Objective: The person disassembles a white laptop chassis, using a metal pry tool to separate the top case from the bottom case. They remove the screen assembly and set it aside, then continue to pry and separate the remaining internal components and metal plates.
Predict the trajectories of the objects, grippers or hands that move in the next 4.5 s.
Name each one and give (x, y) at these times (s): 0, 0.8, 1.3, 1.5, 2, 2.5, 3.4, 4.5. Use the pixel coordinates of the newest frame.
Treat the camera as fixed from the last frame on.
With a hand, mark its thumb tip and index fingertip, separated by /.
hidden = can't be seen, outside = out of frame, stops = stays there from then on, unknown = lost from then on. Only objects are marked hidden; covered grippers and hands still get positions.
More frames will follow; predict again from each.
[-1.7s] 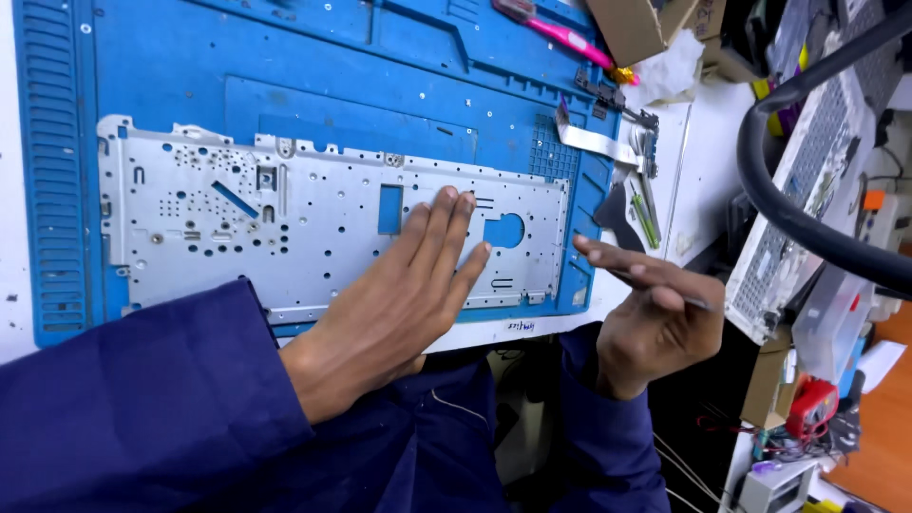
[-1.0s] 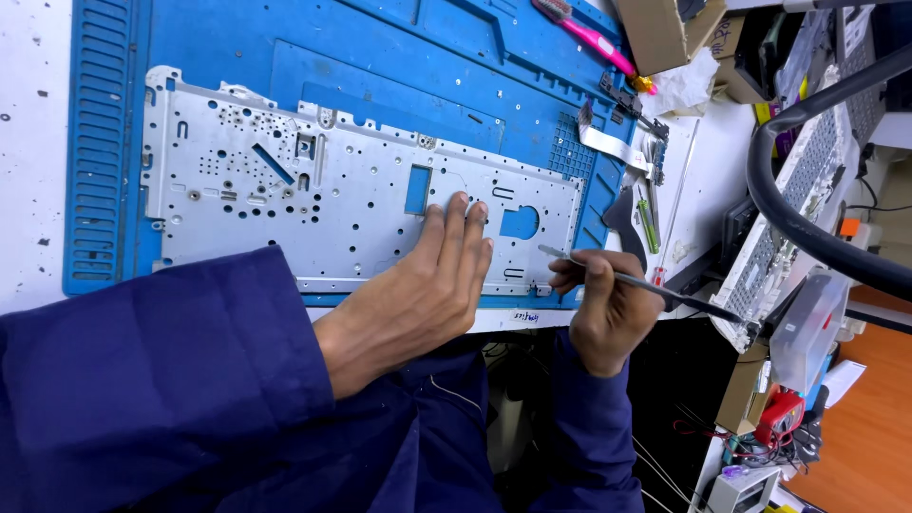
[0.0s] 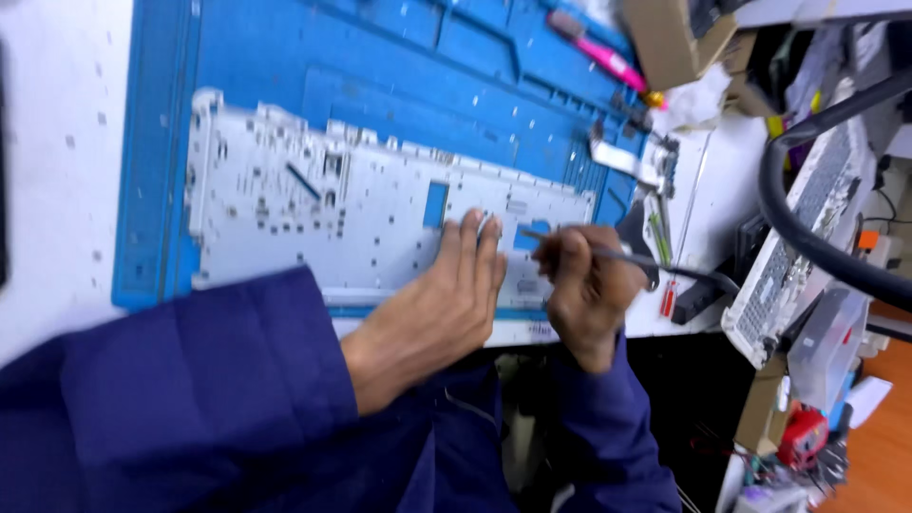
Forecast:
thin metal pry tool: (624, 256) (654, 230) (650, 186) (632, 207) (670, 285) (630, 361) (441, 120) (595, 113)
left hand: (487, 298)/(511, 247) (498, 299)/(524, 264) (496, 313)/(527, 266) (503, 286)/(531, 239) (484, 323)/(518, 268) (393, 253)/(425, 208) (364, 246)/(408, 213) (381, 159)/(376, 69)
right hand: (578, 232)/(553, 247) (606, 202)/(574, 214) (602, 169)/(579, 179) (589, 191)/(566, 200) (621, 254)/(602, 232) (546, 291)/(555, 284) (375, 99)/(379, 110) (597, 110)/(579, 95)

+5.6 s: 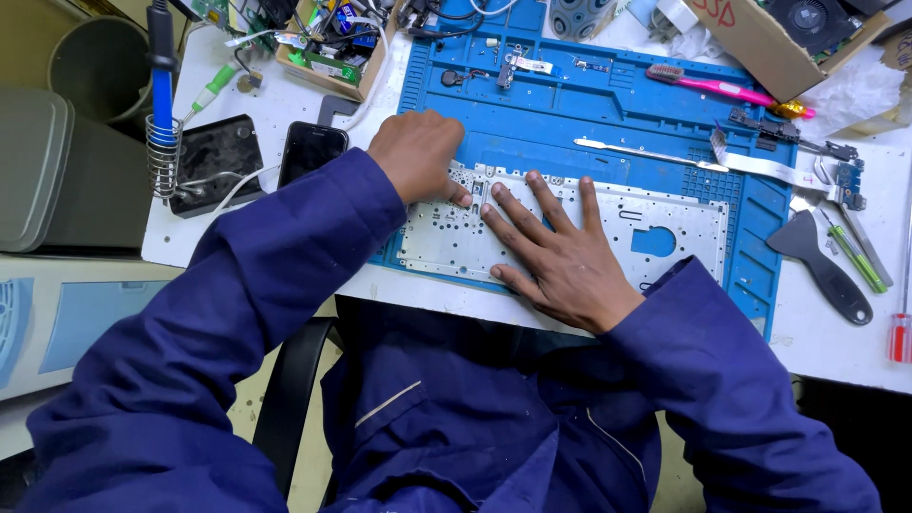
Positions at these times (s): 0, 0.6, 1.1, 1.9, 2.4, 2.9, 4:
perforated metal keyboard backplate: (559, 231) (559, 231) (559, 231) (559, 231) (536, 245) (533, 239) (587, 227)
left hand: (470, 196)/(440, 161) (461, 196)/(443, 163) (460, 193)/(439, 160) (446, 154)/(438, 165) (477, 132)/(430, 192) (492, 149)/(436, 188) (557, 233)/(538, 217)
right hand: (490, 267)/(478, 209) (489, 273)/(482, 209) (488, 274)/(481, 208) (486, 278)/(483, 209) (532, 227)/(546, 170) (544, 216)/(555, 165) (723, 280)/(760, 286)

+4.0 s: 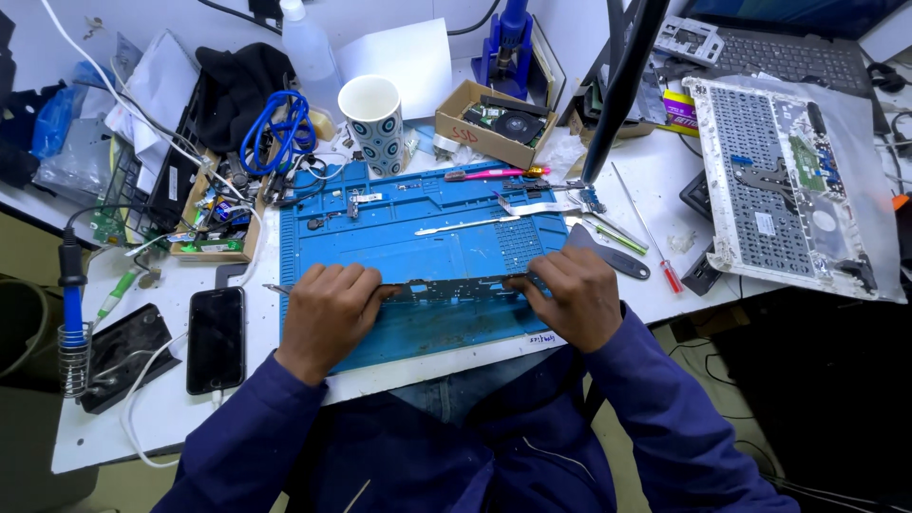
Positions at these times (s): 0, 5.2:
perforated metal keyboard backplate: (442, 289) (520, 284)
right hand: (514, 279)/(531, 273) (505, 307)/(506, 263)

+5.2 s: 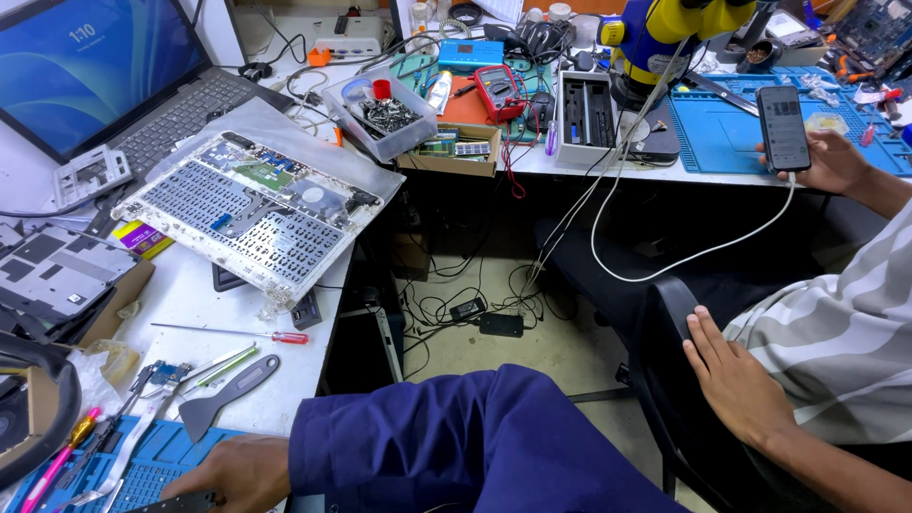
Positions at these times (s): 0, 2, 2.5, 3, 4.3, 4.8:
perforated metal keyboard backplate: (174, 504) (172, 507) (176, 504) outside outside outside
right hand: outside/(147, 505) outside/(142, 502) outside/(146, 504) (216, 490)/(194, 468) outside outside

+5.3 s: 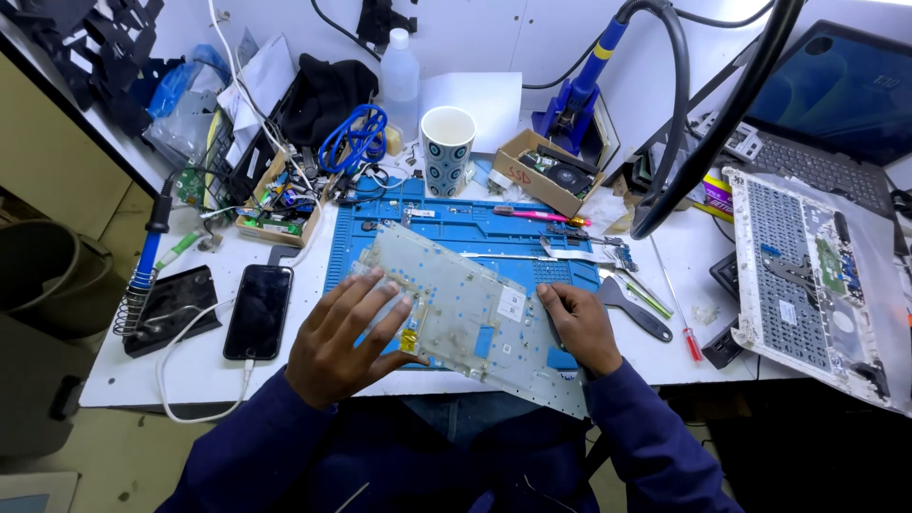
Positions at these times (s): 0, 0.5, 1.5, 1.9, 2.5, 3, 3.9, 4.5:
perforated metal keyboard backplate: (467, 321) (465, 316) (453, 332) (442, 320) (430, 326) (424, 326) (434, 315) (511, 228)
left hand: (429, 358)/(413, 304) (344, 307)/(349, 265) (354, 318)/(385, 303) (331, 315)/(360, 321) (395, 320)/(434, 329) (378, 306)/(419, 331) (347, 332)/(402, 367) (474, 257)/(468, 241)
right hand: (545, 279)/(550, 321) (546, 289)/(549, 321) (542, 296)/(547, 336) (525, 309)/(527, 333) (520, 319)/(509, 337) (507, 336)/(497, 310) (529, 346)/(514, 337) (602, 260)/(741, 164)

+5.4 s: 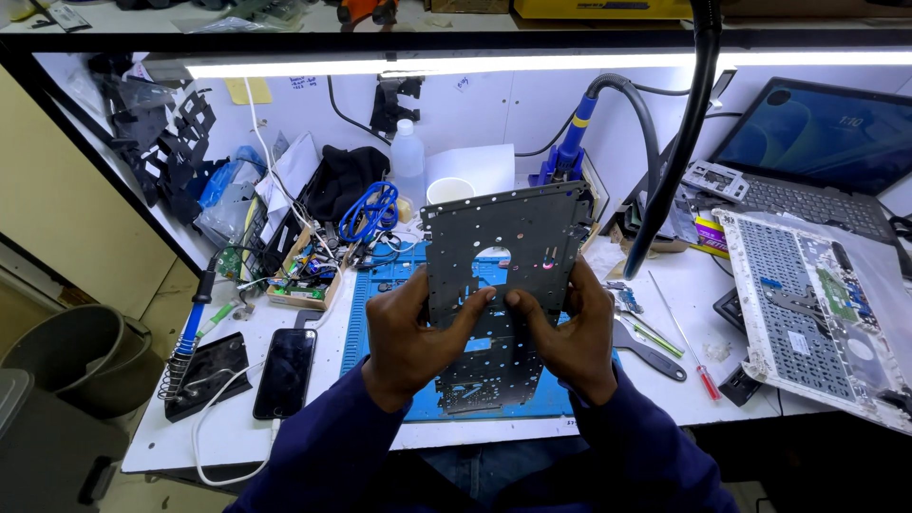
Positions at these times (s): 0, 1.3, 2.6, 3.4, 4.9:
perforated metal keyboard backplate: (499, 292) (471, 342) (447, 356) (498, 400) (557, 399)
left hand: (487, 289)/(465, 281) (451, 308)/(435, 270) (411, 348)/(429, 350) (496, 496)/(492, 488) (462, 447)/(471, 414)
right hand: (505, 287)/(529, 267) (489, 338)/(512, 334) (500, 351)/(502, 349) (567, 407)/(534, 392) (595, 408)/(593, 373)

